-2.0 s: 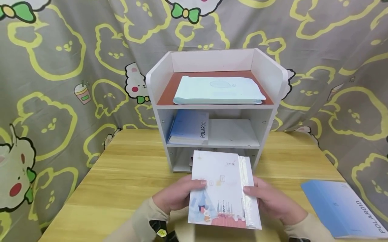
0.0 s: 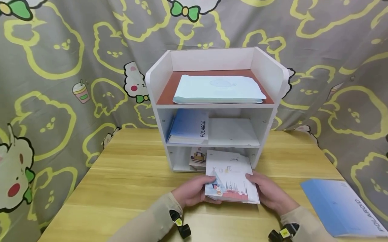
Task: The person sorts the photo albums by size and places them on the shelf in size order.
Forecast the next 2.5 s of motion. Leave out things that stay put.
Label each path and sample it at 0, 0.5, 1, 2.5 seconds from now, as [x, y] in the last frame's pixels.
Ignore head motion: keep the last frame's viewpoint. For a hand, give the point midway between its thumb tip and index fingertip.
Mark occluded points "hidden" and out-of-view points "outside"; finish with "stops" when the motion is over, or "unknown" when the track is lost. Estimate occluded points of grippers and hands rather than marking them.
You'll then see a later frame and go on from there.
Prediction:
stack of white illustrated envelopes: [230, 176] [224, 173] [207, 170] [228, 169]
stack of beige illustrated envelopes: [201, 158] [195, 157] [180, 157] [188, 157]
left hand: [220, 180] [212, 176] [197, 173] [219, 180]
right hand: [244, 175] [236, 173] [219, 169] [213, 200]

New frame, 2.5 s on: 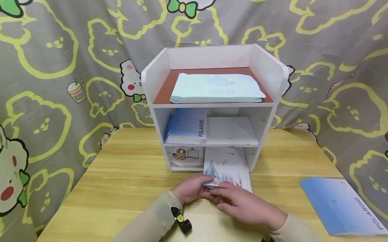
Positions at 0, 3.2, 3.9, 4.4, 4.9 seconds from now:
stack of white illustrated envelopes: [227, 169] [225, 159] stops
stack of blue Polaroid envelopes: [342, 206] [307, 200] [240, 201] [225, 201] [224, 201]
left hand: [218, 180] [210, 179] [211, 180] [204, 184] [200, 186]
right hand: [212, 200] [295, 186] [233, 189] [218, 188] [244, 183]

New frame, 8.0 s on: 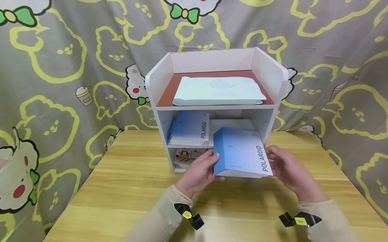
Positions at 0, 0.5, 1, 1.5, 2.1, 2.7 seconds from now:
stack of blue Polaroid envelopes: [241, 153] [239, 151] [240, 151] [239, 140] [237, 131] [237, 131]
right hand: [268, 152] [268, 166] [234, 185] [235, 173] [236, 163] [233, 164]

